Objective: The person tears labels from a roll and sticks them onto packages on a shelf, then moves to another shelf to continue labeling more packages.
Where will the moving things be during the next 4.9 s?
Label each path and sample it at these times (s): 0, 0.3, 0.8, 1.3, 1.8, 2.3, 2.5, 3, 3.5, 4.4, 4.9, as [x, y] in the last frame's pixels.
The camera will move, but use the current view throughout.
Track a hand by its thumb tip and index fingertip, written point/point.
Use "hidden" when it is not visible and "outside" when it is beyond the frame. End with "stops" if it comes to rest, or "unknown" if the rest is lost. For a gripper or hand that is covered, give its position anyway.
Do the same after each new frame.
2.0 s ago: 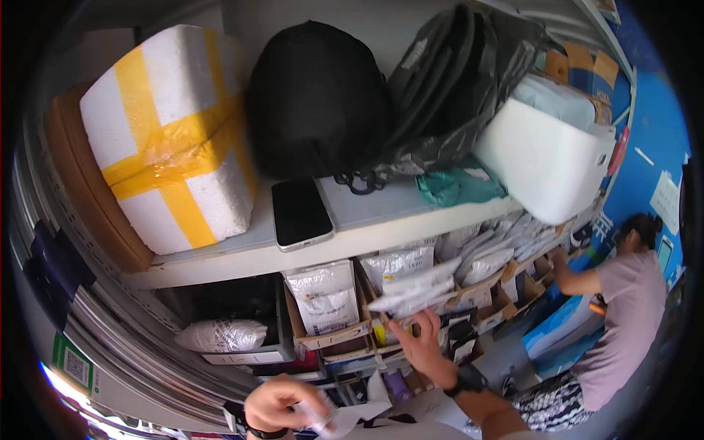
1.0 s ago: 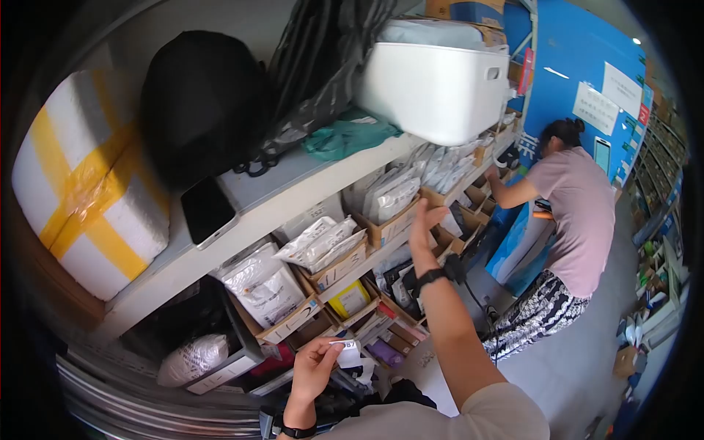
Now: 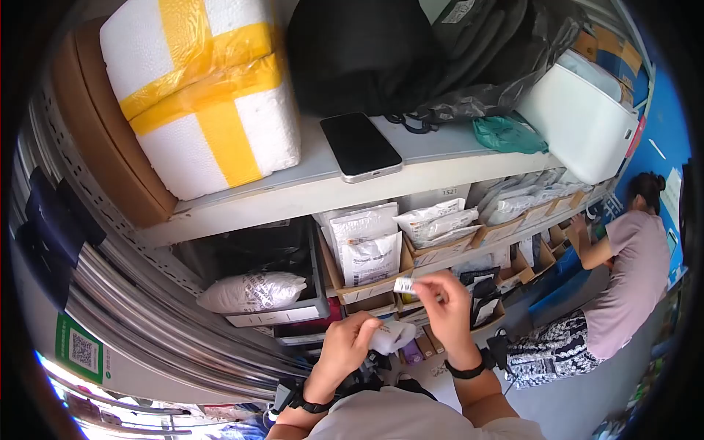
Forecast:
white label strip with backing paper: [389, 337] [379, 338] [378, 312] [386, 308] [347, 299] [337, 279] [341, 275] [343, 280] [355, 283] [343, 268] [344, 263]
small white number label: [405, 286] [395, 233] [375, 288] [377, 271] [379, 253] hidden hidden hidden hidden hidden hidden
small white number label: hidden hidden hidden hidden hidden [354, 242] [353, 239] [355, 241] [369, 216] hidden hidden
bunch of white and silver mailers: [368, 251] [368, 251] [368, 251] [368, 251] [366, 246] [373, 273] [374, 272] [374, 272] [382, 275] [376, 272] [376, 272]
left hand: [378, 319]/[378, 324] [364, 319]/[367, 324] [368, 297]/[363, 279] [378, 297]/[375, 295] [339, 300]/[335, 287] [348, 250]/[345, 230] [351, 244]/[346, 239] [352, 244]/[343, 252] [335, 260]/[342, 268] [349, 243]/[344, 236] [350, 239]/[342, 241]
right hand: [412, 289]/[414, 283] [378, 247]/[398, 234] [383, 283]/[381, 275] [393, 297]/[396, 290] [378, 210]/[386, 195] [367, 239]/[365, 236] [364, 244]/[363, 234] [363, 241]/[364, 235] [365, 220]/[373, 216] [364, 241]/[360, 230] [366, 234]/[366, 230]

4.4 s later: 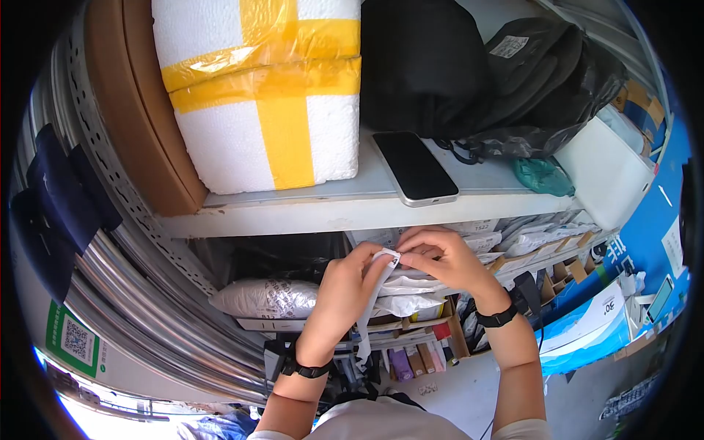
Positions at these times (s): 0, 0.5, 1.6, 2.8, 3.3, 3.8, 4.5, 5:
white label strip with backing paper: [376, 286] [378, 281] [391, 302] [394, 300] [383, 285] [371, 274] [380, 276] [390, 273]
small white number label: [388, 256] [396, 256] [401, 248] hidden hidden hidden hidden hidden
left hand: [386, 261]/[381, 254] [388, 258]/[378, 259] [392, 302]/[374, 309] [397, 296]/[382, 303] [371, 286]/[370, 276] [391, 289]/[385, 254] [393, 272]/[387, 262] [391, 277]/[401, 264]
right hand: [402, 261]/[398, 250] [404, 255]/[403, 251] [409, 244]/[408, 233] [409, 246]/[413, 233] [410, 255]/[403, 259] [403, 257]/[396, 265] [407, 257]/[400, 253] [406, 258]/[401, 253]

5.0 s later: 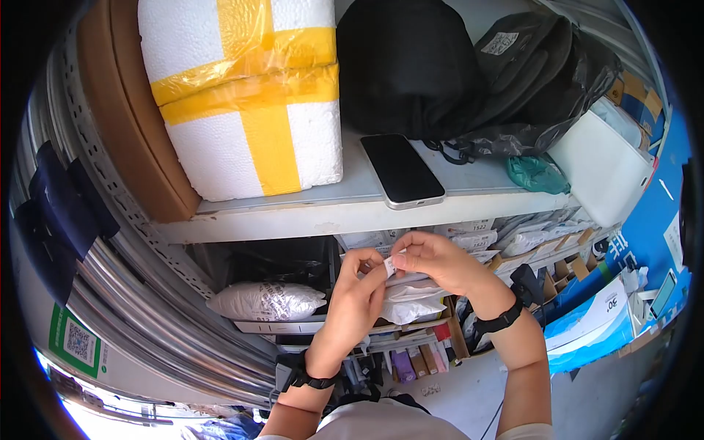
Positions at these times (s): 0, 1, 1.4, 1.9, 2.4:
white label strip with backing paper: [380, 275] [379, 297] [379, 301] [364, 345] outside
small white number label: [392, 264] [388, 254] [391, 246] hidden hidden
left hand: [382, 280]/[390, 266] [368, 295]/[375, 291] [369, 300]/[376, 295] [361, 336]/[363, 339] outside
right hand: [395, 260]/[391, 255] [392, 256]/[393, 252] [385, 251]/[393, 242] [407, 260]/[410, 244] outside

